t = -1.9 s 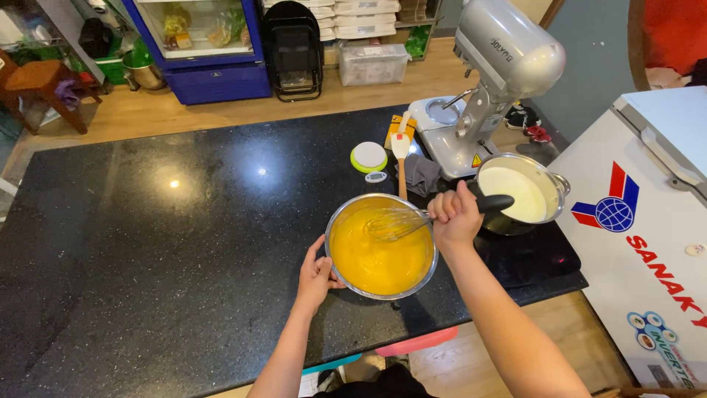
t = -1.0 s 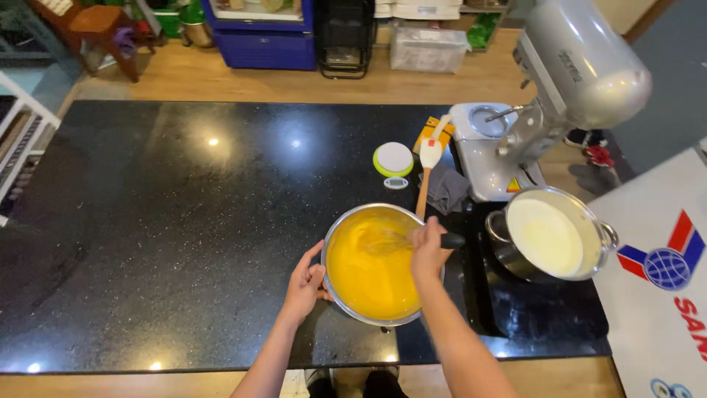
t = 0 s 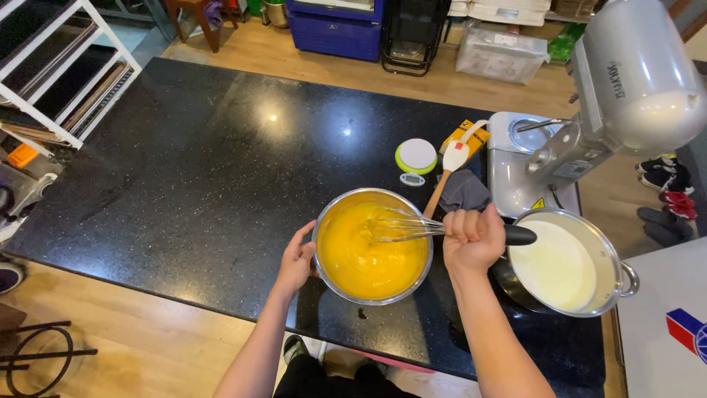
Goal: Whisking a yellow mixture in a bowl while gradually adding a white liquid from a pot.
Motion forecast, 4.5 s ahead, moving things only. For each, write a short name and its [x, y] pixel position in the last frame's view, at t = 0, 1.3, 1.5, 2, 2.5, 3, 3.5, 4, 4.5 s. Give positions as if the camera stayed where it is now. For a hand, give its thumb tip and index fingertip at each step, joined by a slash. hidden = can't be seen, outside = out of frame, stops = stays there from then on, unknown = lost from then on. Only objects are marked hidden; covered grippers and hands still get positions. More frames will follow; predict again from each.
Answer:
wire whisk with black handle: [445, 229] [395, 214] [366, 232] [383, 218] [402, 210] [382, 225] [409, 206] [400, 210] [379, 235]
steel mixing bowl of yellow mixture: [372, 247] [354, 236] [353, 232] stops
left hand: [312, 244]/[315, 223] [300, 233]/[305, 206] [300, 230]/[301, 203] [303, 229]/[304, 203] [304, 225]/[305, 201] [304, 228]/[305, 203] [304, 226]/[305, 203] [304, 222]/[303, 203] [306, 223]/[308, 200]
right hand: [493, 206]/[481, 240] [409, 193]/[405, 211] [371, 218]/[374, 236] [394, 199]/[391, 215] [410, 182]/[407, 203] [381, 199]/[388, 220] [444, 177]/[442, 208] [431, 187]/[428, 211] [395, 210]/[402, 228]

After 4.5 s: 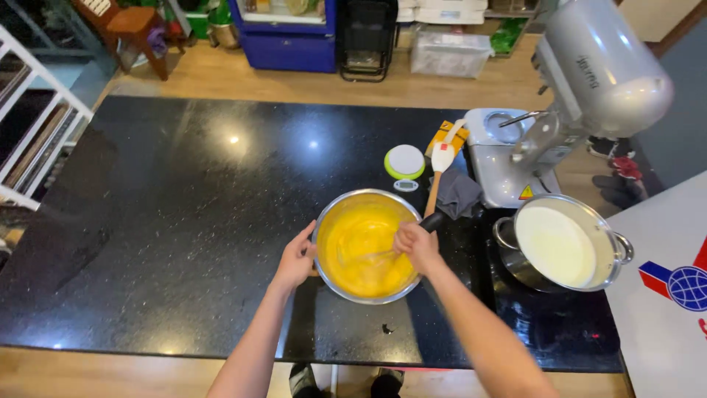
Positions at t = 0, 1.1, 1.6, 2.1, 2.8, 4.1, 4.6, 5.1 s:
wire whisk with black handle: [394, 248] [415, 229] [405, 238] [402, 254] [429, 245] [439, 227] [409, 240] [410, 233]
steel mixing bowl of yellow mixture: [369, 247] [371, 244] [377, 258] [378, 256] [382, 261] [386, 261] [384, 262] [385, 254]
left hand: [316, 247]/[313, 223] [317, 248]/[312, 225] [319, 251]/[320, 230] [320, 255]/[318, 232] [327, 261]/[324, 237] stops
right hand: [406, 220]/[417, 237] [432, 210]/[432, 226] [392, 208]/[407, 219] [412, 223]/[423, 239] [428, 222]/[433, 233] [475, 188]/[478, 219] [437, 218]/[429, 234] [400, 209]/[402, 222]

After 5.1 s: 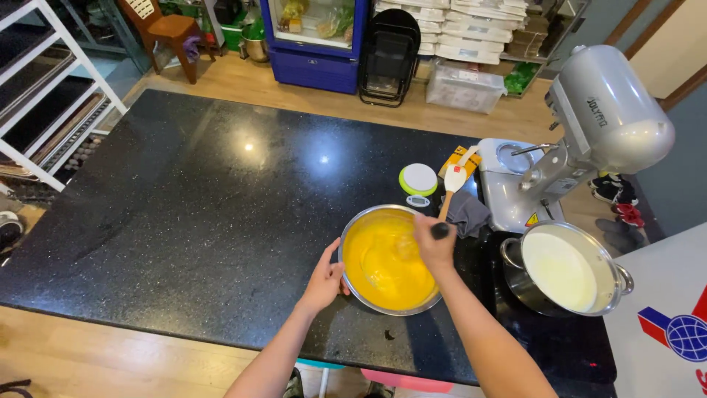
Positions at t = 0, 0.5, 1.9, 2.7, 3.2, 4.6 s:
wire whisk with black handle: [422, 240] [457, 234] [416, 285] [433, 244] [438, 253] [415, 271]
steel mixing bowl of yellow mixture: [394, 260] [392, 261] [390, 268] [388, 268] [393, 268] [408, 236]
left hand: [342, 263]/[339, 240] [337, 250]/[337, 236] [337, 242]/[346, 224] [335, 255]/[341, 233] [336, 257]/[338, 239] [332, 258]/[323, 237]
right hand: [415, 216]/[415, 229] [500, 211]/[492, 241] [418, 262]/[423, 277] [432, 213]/[433, 226] [435, 222]/[441, 234] [464, 247]/[464, 244]

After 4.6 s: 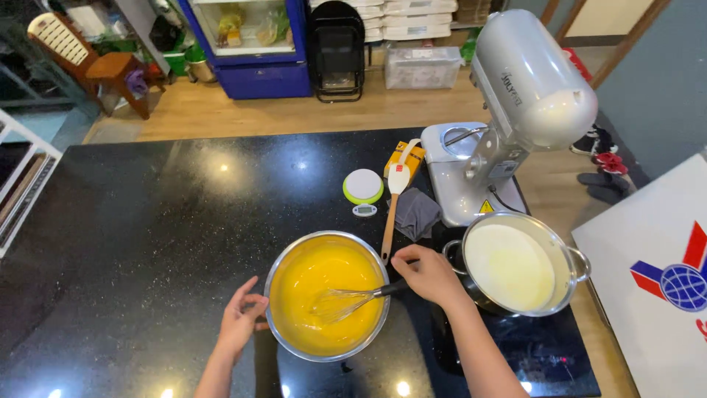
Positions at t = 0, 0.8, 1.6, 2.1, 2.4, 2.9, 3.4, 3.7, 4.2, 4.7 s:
wire whisk with black handle: [366, 296] [366, 296] [366, 296] [366, 296] [366, 296] [366, 296] [366, 296] [366, 296] [347, 287] [331, 284]
white spatula with wooden handle: [392, 210] [392, 210] [410, 187] [449, 198] [429, 199] [415, 203] stops
green and white kitchen scale: [362, 190] [362, 190] [362, 190] [414, 209] [407, 208] stops
gray cloth: [416, 213] [416, 216] [400, 235] stops
left hand: [265, 302]/[256, 279] [316, 219]/[312, 206] [365, 208]/[371, 205] [416, 238]/[425, 219] [411, 238]/[422, 223] [387, 189]/[377, 175] [395, 194]/[399, 168] [375, 190]/[385, 175] [264, 264]/[262, 258] [268, 308]/[267, 292]
right hand: [398, 265]/[401, 260] [395, 242]/[402, 239] [404, 191]/[416, 206] [445, 206]/[444, 215] [423, 203]/[430, 212] [410, 222]/[415, 223] [416, 222]/[420, 214] [408, 212]/[421, 199] [386, 246]/[399, 238] [330, 260]/[331, 265]

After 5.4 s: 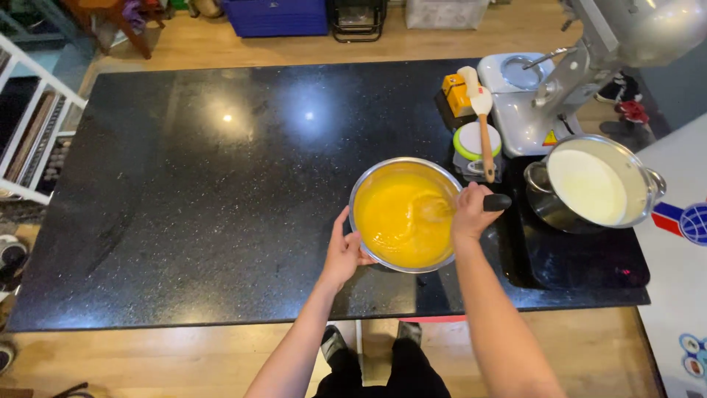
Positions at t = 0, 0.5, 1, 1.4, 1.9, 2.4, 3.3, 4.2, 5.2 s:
wire whisk with black handle: [458, 207] [452, 223] [413, 208] [413, 215] [383, 206] [427, 208] [395, 206] [425, 207] [407, 224]
steel mixing bowl of yellow mixture: [408, 214] [410, 215] [410, 216] [397, 223] [384, 226] [381, 228] [384, 224] [394, 226] [396, 225]
left hand: [358, 233]/[347, 210] [356, 236]/[345, 214] [352, 244]/[335, 221] [329, 251]/[309, 230] [323, 252]/[310, 231] [325, 249]/[310, 227] [326, 236]/[319, 212] [330, 233]/[325, 208] [331, 232]/[325, 211]
right hand: [470, 183]/[469, 203] [455, 206]/[464, 217] [423, 196]/[418, 202] [441, 215]/[452, 202] [387, 193]/[386, 205] [428, 177]/[432, 200] [398, 184]/[400, 200] [415, 180]/[428, 192] [407, 202]/[419, 220]

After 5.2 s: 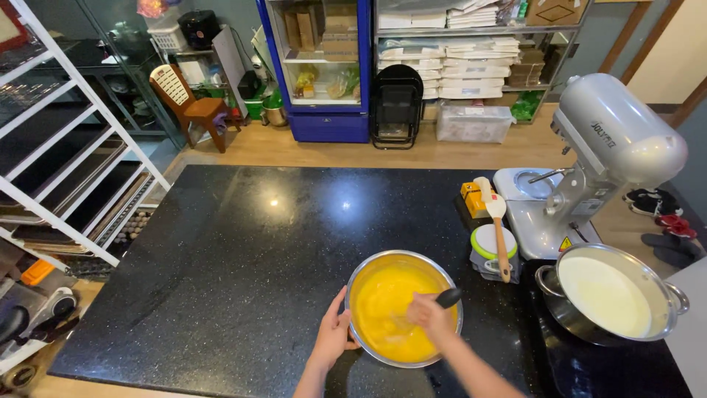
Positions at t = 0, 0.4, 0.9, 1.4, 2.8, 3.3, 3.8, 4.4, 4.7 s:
wire whisk with black handle: [420, 313] [421, 288] [431, 279] [451, 275] [419, 305] [440, 286] [468, 289] [468, 297] [420, 297]
right hand: [420, 290]/[431, 309] [435, 269]/[435, 281] [429, 251]/[434, 273] [474, 245]/[477, 267] [422, 277]/[435, 293] [453, 264]/[458, 281] [507, 266]/[506, 284] [502, 279]/[499, 296] [432, 276]/[435, 285]

